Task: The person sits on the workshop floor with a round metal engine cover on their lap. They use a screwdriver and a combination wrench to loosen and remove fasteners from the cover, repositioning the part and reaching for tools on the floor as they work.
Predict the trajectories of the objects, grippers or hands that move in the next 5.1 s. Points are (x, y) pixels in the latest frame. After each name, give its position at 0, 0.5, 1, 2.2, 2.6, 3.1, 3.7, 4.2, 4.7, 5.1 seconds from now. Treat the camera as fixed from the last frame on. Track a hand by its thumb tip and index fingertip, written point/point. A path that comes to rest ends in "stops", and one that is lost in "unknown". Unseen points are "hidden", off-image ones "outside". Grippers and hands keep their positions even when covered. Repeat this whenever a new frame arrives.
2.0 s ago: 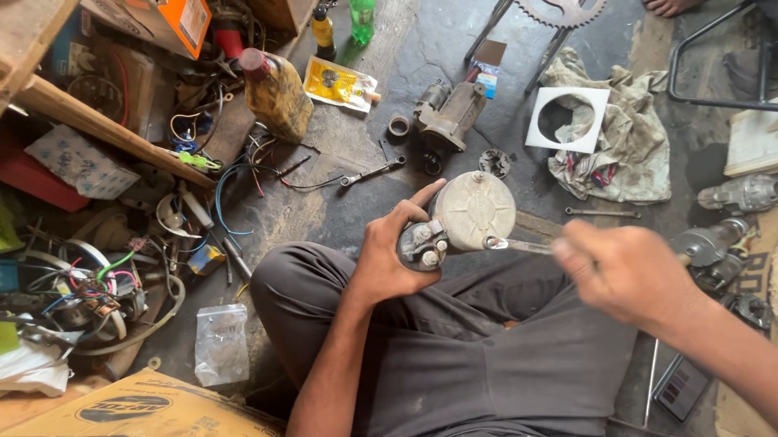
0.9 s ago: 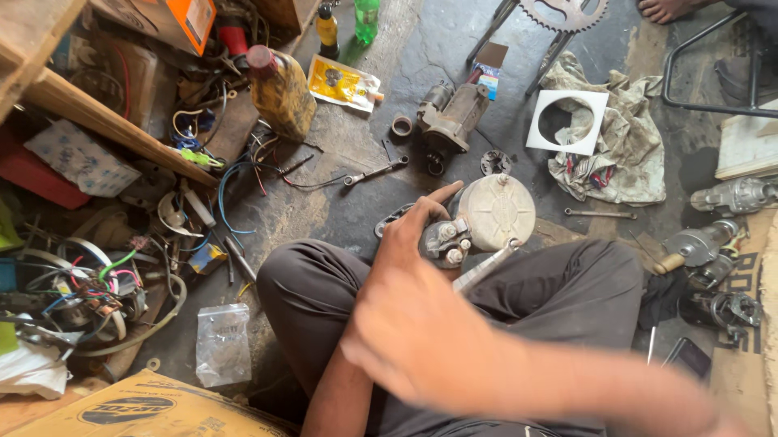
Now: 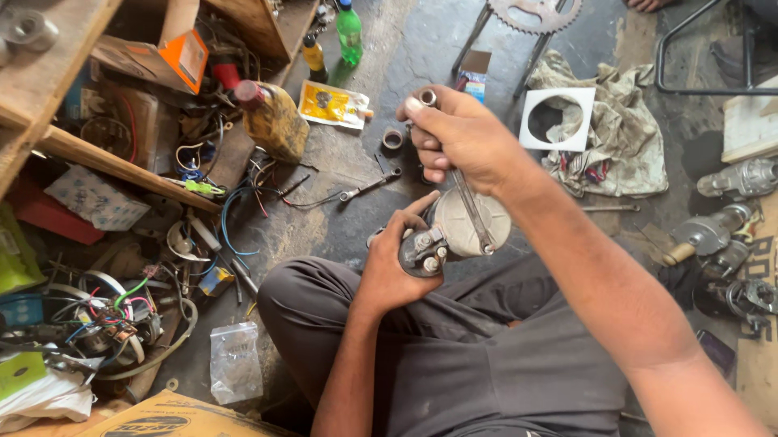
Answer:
starter motor with round metal cover: (457, 229) (440, 241) (465, 231) (419, 238) (467, 220) (468, 225) (469, 229) (467, 227) (466, 216) (463, 216)
long steel ring wrench: (459, 180) (415, 200) (505, 335) (422, 187) (433, 288) (467, 343) (556, 282) (542, 266) (514, 267) (496, 253)
left hand: (440, 268)/(421, 229) (439, 268)/(426, 228) (447, 267)/(426, 223) (477, 258)/(470, 250) (472, 269)/(456, 242) (485, 274)/(492, 247) (484, 267)/(467, 251) (482, 271)/(471, 266) (476, 264)/(479, 224) (472, 260)/(483, 228)
right hand: (413, 107)/(408, 121) (333, 204)/(359, 186) (457, 373)/(479, 348) (428, 199)/(420, 170) (446, 298)/(427, 282) (391, 391)/(419, 378) (523, 265)/(517, 267) (501, 264)/(504, 247) (484, 257)/(499, 225) (482, 247)/(500, 218)

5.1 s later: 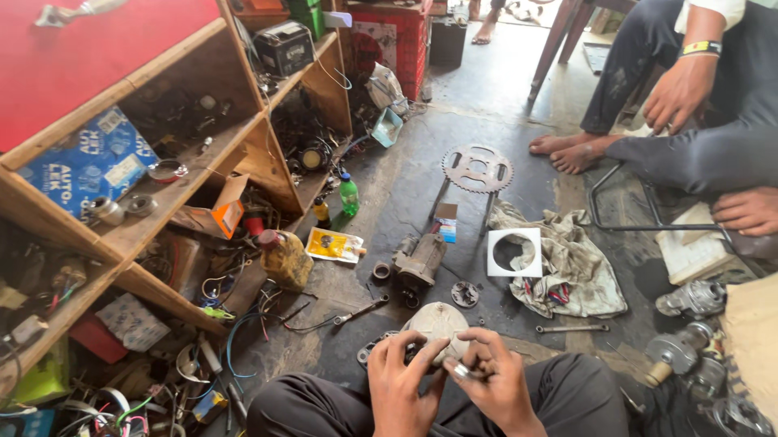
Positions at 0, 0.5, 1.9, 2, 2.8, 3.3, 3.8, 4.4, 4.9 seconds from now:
long steel ring wrench: (466, 370) (465, 371) (574, 395) (564, 388) (521, 430) outside (526, 356) (436, 309) (381, 364)
left hand: (440, 374)/(442, 342) (441, 370)/(443, 349) (456, 372)/(449, 355) (456, 373)/(448, 354) (455, 377)/(454, 350) (455, 379)/(459, 350) (458, 362)/(454, 347) (452, 364)/(457, 355) (444, 384)/(442, 369)
right hand: (453, 365)/(464, 336) (447, 368)/(461, 349) (605, 368)/(563, 365) (594, 392)/(566, 375) outside outside (559, 329)/(540, 332) (387, 271)/(400, 239) (335, 376)/(362, 368)

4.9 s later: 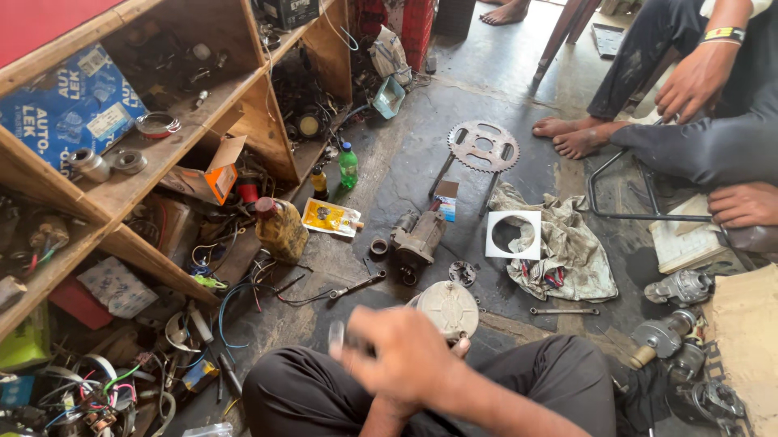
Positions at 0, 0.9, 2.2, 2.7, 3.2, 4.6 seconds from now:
starter motor with round metal cover: (444, 313) (435, 313) (434, 316) (419, 323) (443, 308) (434, 323)
long steel ring wrench: (389, 340) (493, 392) (453, 278) (409, 279) (412, 295) (515, 316)
left hand: (446, 361)/(446, 346) (461, 342)/(461, 328) (456, 342)/(457, 336) (454, 347)/(460, 336) (423, 341)/(395, 317) (449, 351)/(411, 321)
right hand: (342, 351)/(369, 344) (536, 399)/(517, 386) (415, 230)/(431, 219) (374, 258)/(393, 238) (340, 295)/(373, 272) (575, 273)/(560, 285)

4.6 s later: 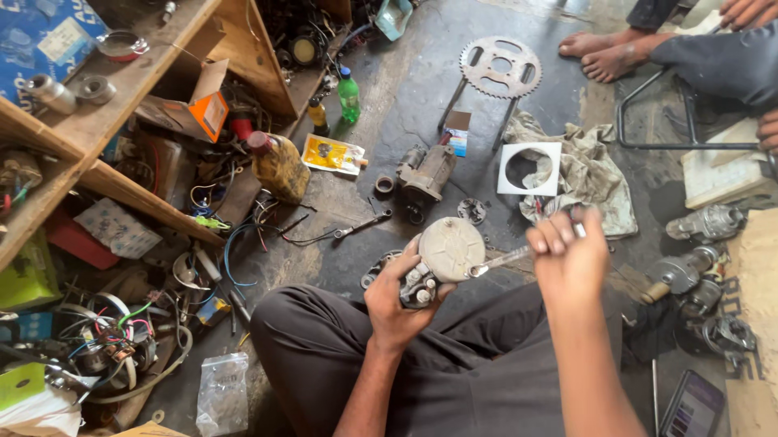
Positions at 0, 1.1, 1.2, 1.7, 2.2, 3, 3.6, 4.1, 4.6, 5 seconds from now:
starter motor with round metal cover: (439, 259) (438, 249) (438, 252) (438, 257) (438, 259) (439, 253) (435, 254) (440, 254) (447, 243) (440, 255)
long steel ring wrench: (525, 251) (417, 288) (434, 307) (464, 335) (463, 336) (515, 326) (511, 240) (455, 214) (432, 261) (438, 315)
left hand: (453, 286)/(414, 257) (447, 287)/(416, 260) (451, 284)/(414, 257) (453, 283)/(413, 257) (456, 283)/(415, 258) (453, 278)/(413, 253) (449, 281)/(411, 257) (451, 282)/(414, 256) (437, 291)/(418, 270) (447, 283)/(416, 261)
right hand: (596, 205)/(577, 218) (318, 331)/(347, 315) (345, 378)/(380, 366) (414, 386)/(436, 386) (408, 380)/(435, 388) (562, 384)/(527, 348) (551, 158)/(548, 193) (400, 164)/(420, 165) (324, 253)/(343, 240) (352, 380)/(382, 375)

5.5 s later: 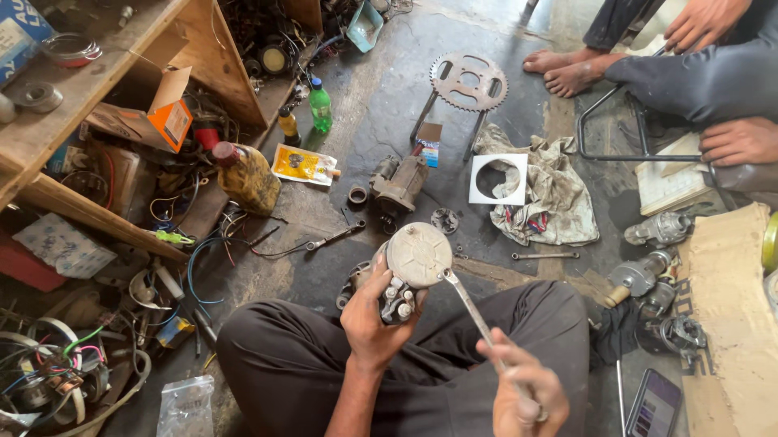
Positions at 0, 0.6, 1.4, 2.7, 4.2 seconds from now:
long steel ring wrench: (489, 337) (491, 263) (434, 234) (481, 311) (434, 343)
right hand: (536, 399)/(507, 380) (531, 203)/(541, 239) (381, 175)/(396, 158) (526, 342)/(508, 309) (497, 283)/(493, 258)

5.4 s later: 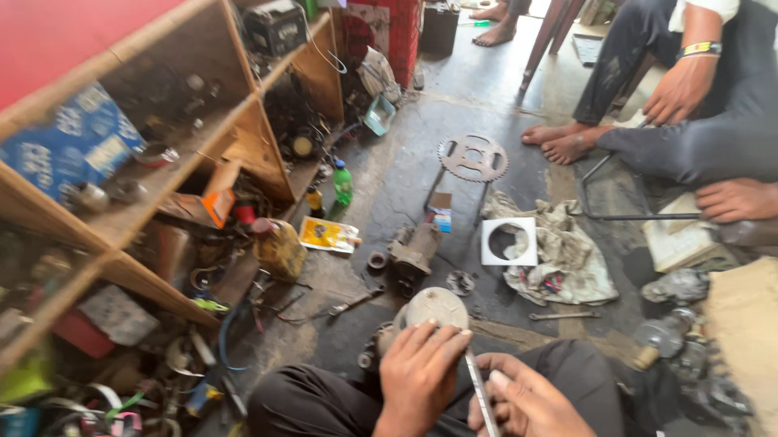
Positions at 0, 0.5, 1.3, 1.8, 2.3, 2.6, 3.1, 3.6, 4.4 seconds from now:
long steel ring wrench: (481, 395) (486, 388) (493, 378) (480, 336) (509, 320) (511, 332) (483, 342) (467, 330) (550, 337)
left hand: (454, 353)/(464, 332) (455, 348)/(460, 333) (458, 342)/(452, 320) (463, 348)/(457, 326) (473, 339)/(455, 336) (477, 340)/(467, 331) (449, 322)/(437, 323) (430, 329)/(420, 332) (434, 342)/(422, 330)
right hand: (497, 377)/(474, 366) (477, 340)/(471, 334) (477, 339)/(482, 357) (476, 338)/(484, 336) (488, 332)/(493, 328) (486, 344)/(477, 324) (460, 352)/(458, 328) (461, 345)/(461, 328) (514, 342)/(512, 325)

